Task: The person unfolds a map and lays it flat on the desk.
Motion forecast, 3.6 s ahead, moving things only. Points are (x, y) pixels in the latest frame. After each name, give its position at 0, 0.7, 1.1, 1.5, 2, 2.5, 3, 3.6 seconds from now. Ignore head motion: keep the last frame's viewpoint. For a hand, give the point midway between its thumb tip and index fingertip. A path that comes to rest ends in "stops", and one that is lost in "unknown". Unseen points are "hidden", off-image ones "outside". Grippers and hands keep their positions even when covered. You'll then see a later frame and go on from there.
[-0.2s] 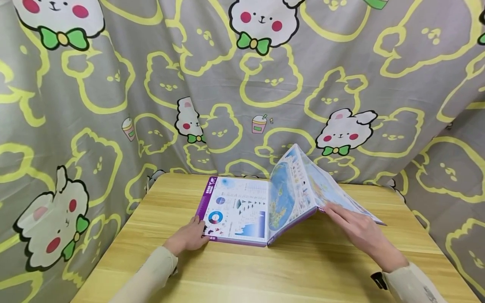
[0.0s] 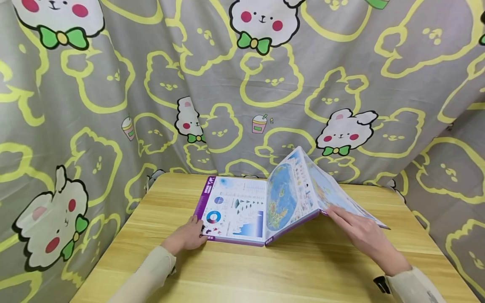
fold-out world map with purple border: (290, 195) (293, 201) (292, 203) (291, 206) (289, 208) (288, 211) stops
right hand: (336, 220) (344, 229) (343, 233) (344, 237) (341, 240) (338, 247) (331, 250) (331, 249)

